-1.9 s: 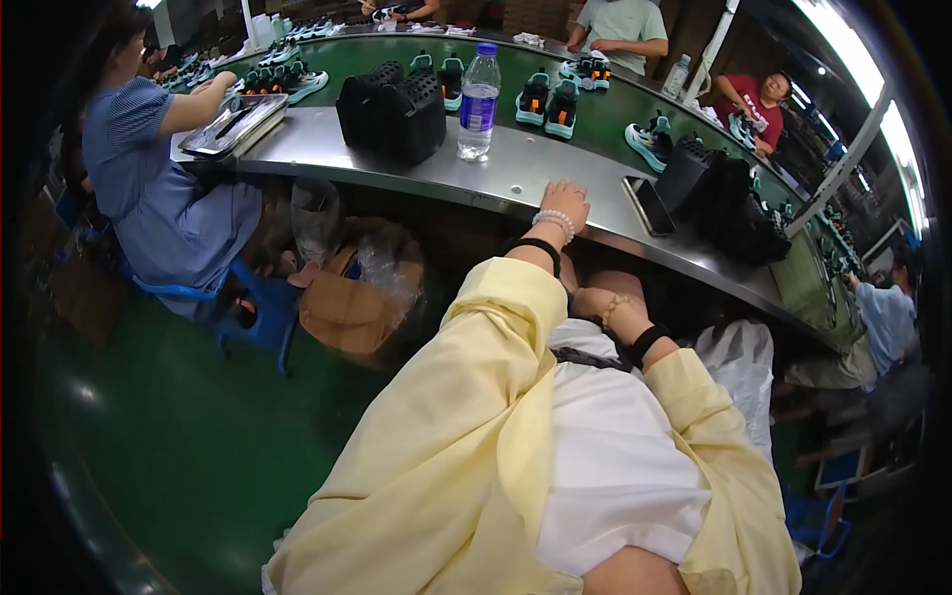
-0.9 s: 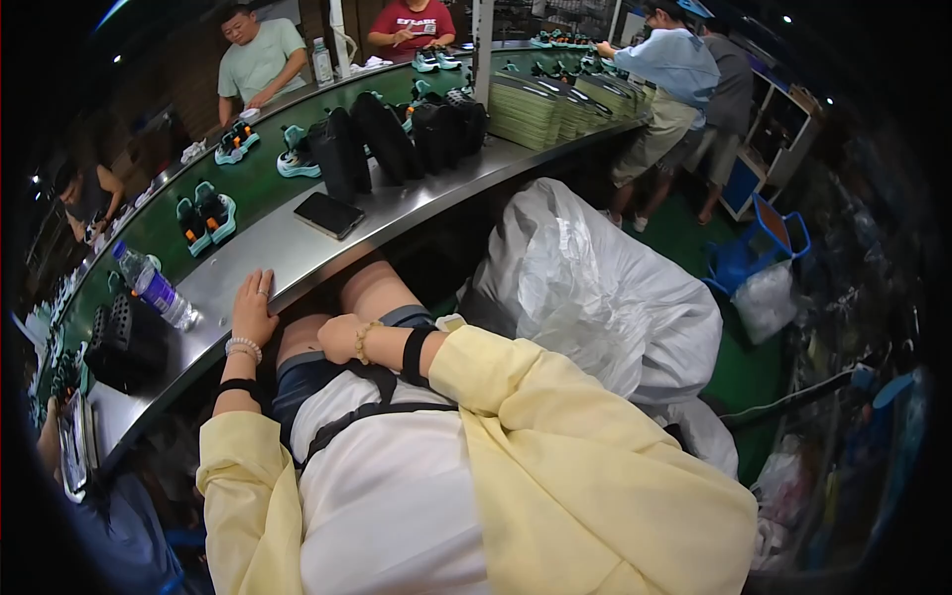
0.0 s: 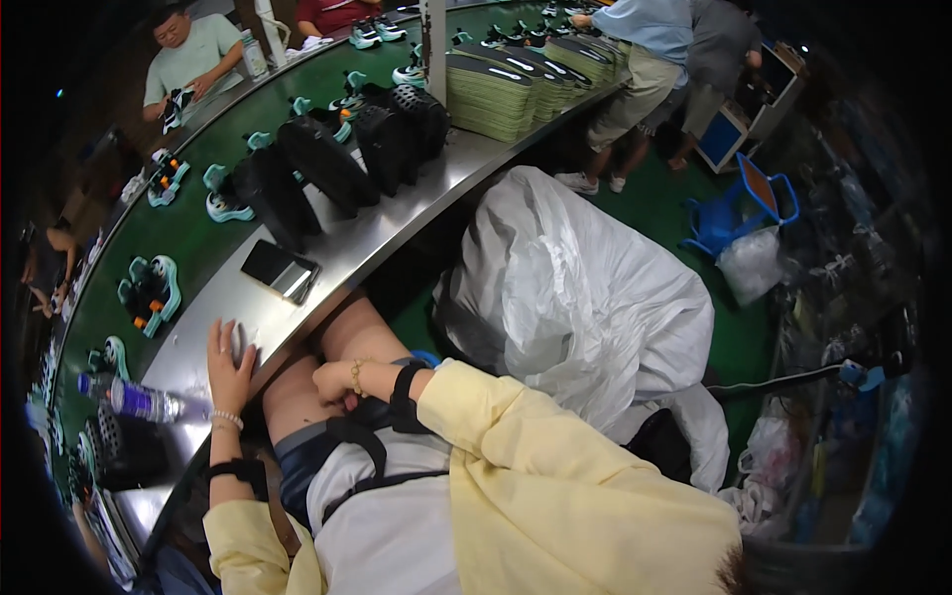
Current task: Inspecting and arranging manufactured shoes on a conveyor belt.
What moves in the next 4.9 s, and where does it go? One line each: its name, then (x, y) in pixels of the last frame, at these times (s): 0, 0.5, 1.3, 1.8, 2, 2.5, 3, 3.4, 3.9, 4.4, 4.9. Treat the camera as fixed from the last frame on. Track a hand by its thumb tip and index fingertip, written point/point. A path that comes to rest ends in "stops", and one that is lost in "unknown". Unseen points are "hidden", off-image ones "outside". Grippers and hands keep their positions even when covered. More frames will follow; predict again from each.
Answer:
left hand: (249, 350)/(232, 325) (242, 357)/(231, 331) (238, 345)/(231, 321) (243, 344)/(236, 321) (249, 341)/(241, 317) (255, 340)/(242, 318) (258, 345)/(243, 323) (259, 340)/(248, 317) (259, 336)/(247, 313) (259, 333)/(249, 312) (244, 297)/(229, 273)
right hand: (325, 407)/(342, 404) (363, 314)/(364, 321) (463, 284)/(458, 288) (446, 342)/(451, 351) (462, 365)/(468, 378) (470, 362)/(474, 372) (486, 362)/(494, 371) (489, 365)/(495, 368) (488, 369)/(495, 375) (480, 362)/(486, 367) (480, 333)/(480, 334)

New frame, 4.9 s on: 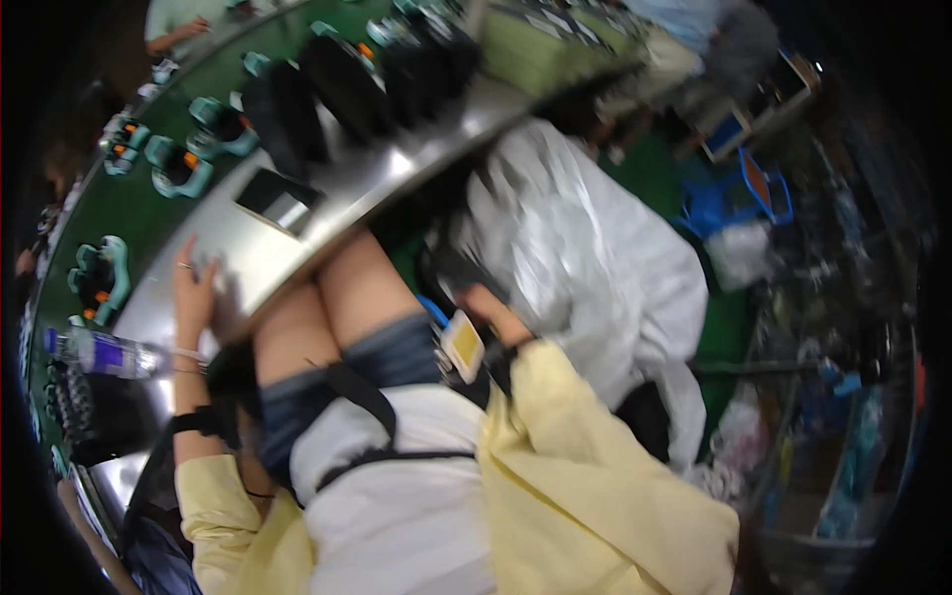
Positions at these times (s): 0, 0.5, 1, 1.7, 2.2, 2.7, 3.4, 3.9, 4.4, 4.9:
black and teal sneaker: (178, 167) (179, 188) (196, 177) (199, 183) (189, 190) (172, 179) (180, 183) (180, 183) (142, 192) (142, 192)
black and teal sneaker: (223, 126) (223, 126) (223, 126) (223, 126) (223, 126) (223, 126) (223, 126) (223, 126) (223, 126) (208, 164)
black perforated shoe insert: hidden (418, 91) (405, 90) (197, 140) hidden hidden hidden hidden hidden hidden
black perforated shoe insert: hidden (453, 61) (453, 61) (453, 61) (453, 61) (453, 61) (453, 61) (458, 60) (485, 35) (199, 136)
left hand: (221, 255)/(205, 228) (204, 198)/(182, 187) (219, 192)/(209, 190) (186, 159)/(185, 161) (183, 166)/(196, 174) (169, 173)/(184, 174) (183, 177)/(183, 174) (185, 197)/(176, 186) (169, 189)/(150, 170) (219, 175)/(211, 178)
right hand: (469, 299)/(468, 300) (500, 180)/(492, 176) (407, 71)/(442, 73) (184, 131)/(217, 107) (176, 176)/(193, 169) (190, 190)/(196, 194) (184, 178)/(196, 161) (461, 69)/(485, 46) (482, 48)/(508, 28) (186, 137)/(208, 110)

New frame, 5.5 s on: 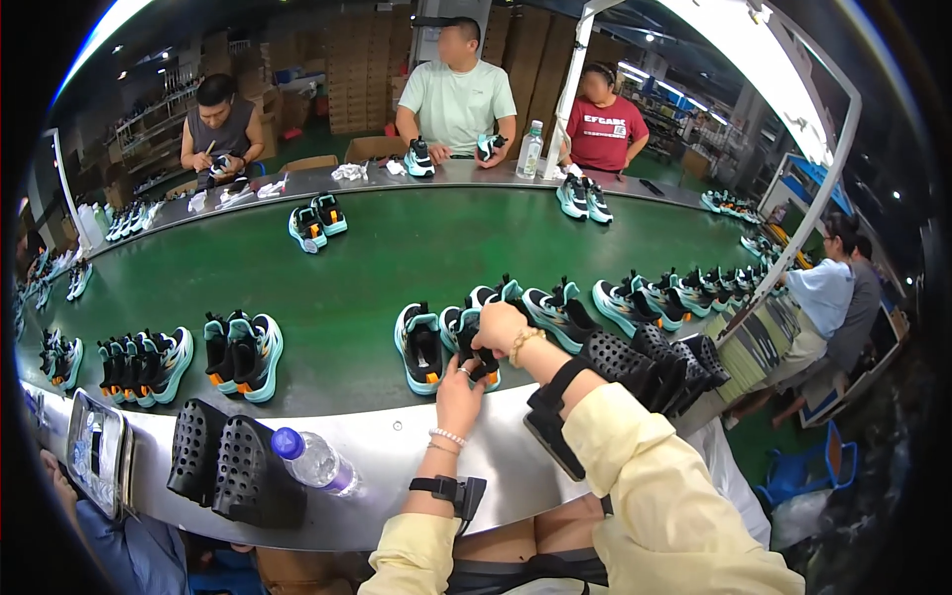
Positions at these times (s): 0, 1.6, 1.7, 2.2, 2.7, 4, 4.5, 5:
black and teal sneaker: (464, 342) (475, 339) (441, 344) (412, 347) stops
black and teal sneaker: (498, 302) (498, 302) (498, 302) (488, 324) (483, 337) (480, 334) (483, 335) (474, 348)
left hand: (487, 379)/(480, 362) (467, 348)/(441, 325) (444, 339)/(417, 309) (506, 349)/(498, 338) (483, 315)/(467, 302) (474, 321)/(473, 339) (467, 319)/(465, 329) (470, 341)/(449, 319)
right hand: (476, 342)/(493, 339) (477, 392)/(478, 373) (507, 423)/(501, 395) (689, 364)/(702, 374) (699, 369)/(719, 376) (485, 339)/(486, 349) (480, 363)/(486, 364) (743, 360)/(745, 354)

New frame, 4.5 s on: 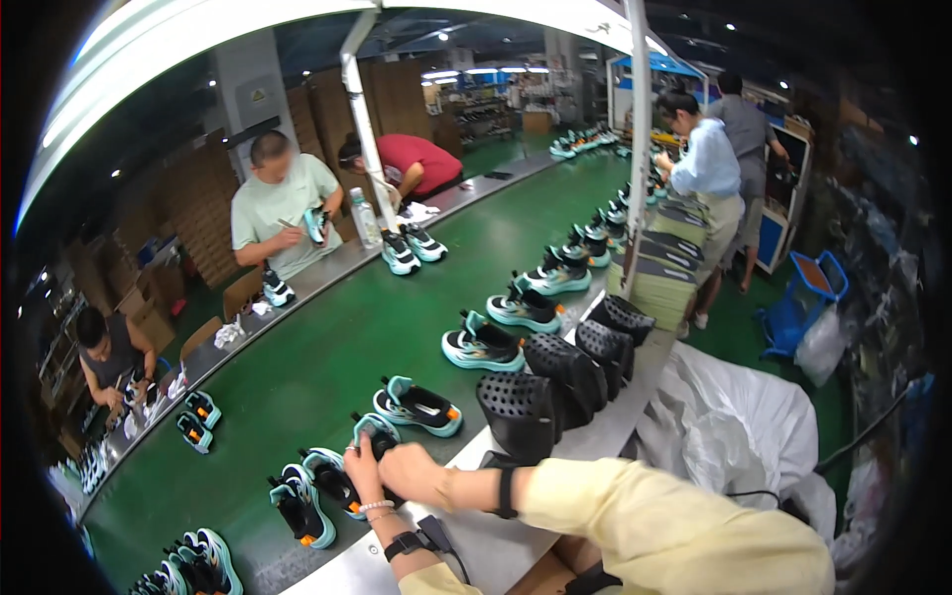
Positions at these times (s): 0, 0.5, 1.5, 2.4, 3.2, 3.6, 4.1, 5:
black and teal sneaker: (378, 443) (387, 452) (351, 472) stops
black and teal sneaker: (418, 406) (418, 406) (407, 417) (393, 439) (378, 438) (376, 444) (353, 454) (353, 454)
black and teal sneaker: (482, 347) (482, 347) (482, 347) (482, 347) (482, 347) (482, 347) (482, 347) (428, 413)
black perforated shoe insert: (622, 318) (622, 318) (687, 260) (409, 439) hidden hidden hidden hidden
black perforated shoe insert: (604, 350) (604, 350) (604, 350) (604, 350) (604, 350) (604, 350) (616, 339) (618, 321)
left hand: (362, 432)/(370, 438) (380, 447)/(352, 437) (440, 436)/(416, 423) (425, 459)/(410, 447) (417, 468)/(400, 460) (403, 472)/(382, 460) (459, 401)/(449, 380) (410, 413)/(396, 412)
right hand: (387, 473)/(394, 469) (654, 304)/(654, 293) (709, 292)/(707, 261) (400, 439)/(408, 427) (391, 438)/(396, 433) (401, 493)/(407, 480) (637, 320)/(655, 315) (621, 329)/(648, 319)

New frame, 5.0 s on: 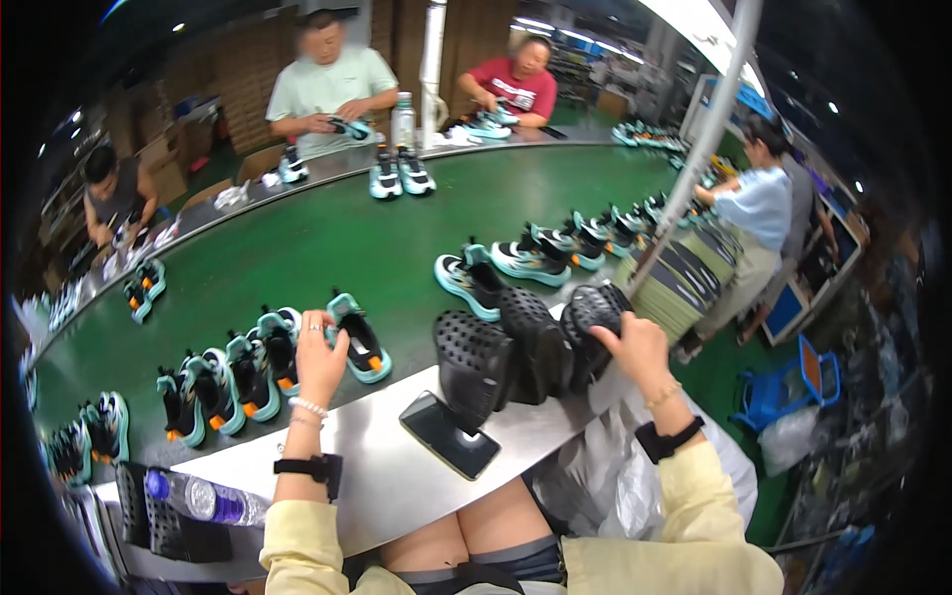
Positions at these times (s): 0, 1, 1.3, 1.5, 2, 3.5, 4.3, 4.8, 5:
black and teal sneaker: (357, 338) (354, 343) (351, 345) (348, 343) (348, 348) (324, 338) stops
black and teal sneaker: (469, 283) (469, 283) (469, 283) (469, 283) (469, 283) (380, 328) (362, 342) (355, 337) (350, 337)
black perforated shoe insert: (613, 312) (613, 312) (613, 312) (613, 312) (613, 312) (697, 285) (363, 346) hidden hidden
left hand: (344, 332)/(330, 326) (337, 312)/(338, 334) (336, 318)/(338, 331) (333, 318)/(335, 339) (342, 328)/(343, 323) (399, 359)/(380, 351) (372, 375)/(364, 359) (365, 379)/(359, 372) (360, 384)/(354, 379)
right hand: (595, 330)/(628, 331) (341, 341)/(363, 337) (338, 338)/(359, 339) (342, 326)/(353, 334) (396, 431)/(426, 423) (696, 316)/(708, 299) (349, 344)/(372, 336) (363, 334)/(365, 337) (359, 337)/(360, 339)

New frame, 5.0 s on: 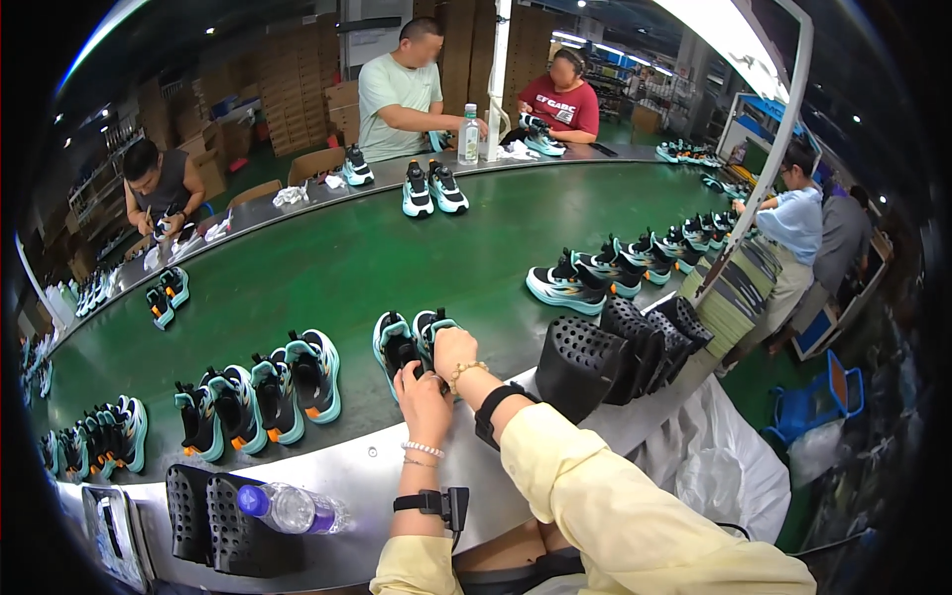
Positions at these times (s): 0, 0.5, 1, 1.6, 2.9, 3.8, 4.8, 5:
black and teal sneaker: (396, 350) (390, 347) (384, 364) (372, 369) (363, 371) stops
black and teal sneaker: (436, 345) (439, 347) (425, 353) (416, 359) (405, 361) stops
left hand: (449, 391)/(443, 386) (430, 341)/(411, 317) (437, 367)/(408, 345) (448, 395)/(416, 377) (389, 397)/(402, 402) (466, 372)/(476, 375) (480, 385)/(482, 384) (481, 386)/(482, 384)
right hand: (444, 345)/(444, 347) (447, 372)/(449, 368) (439, 399)/(440, 385) (466, 373)/(458, 363) (465, 382)/(456, 383) (478, 377)/(480, 357) (479, 386)/(478, 367) (478, 385)/(476, 368)

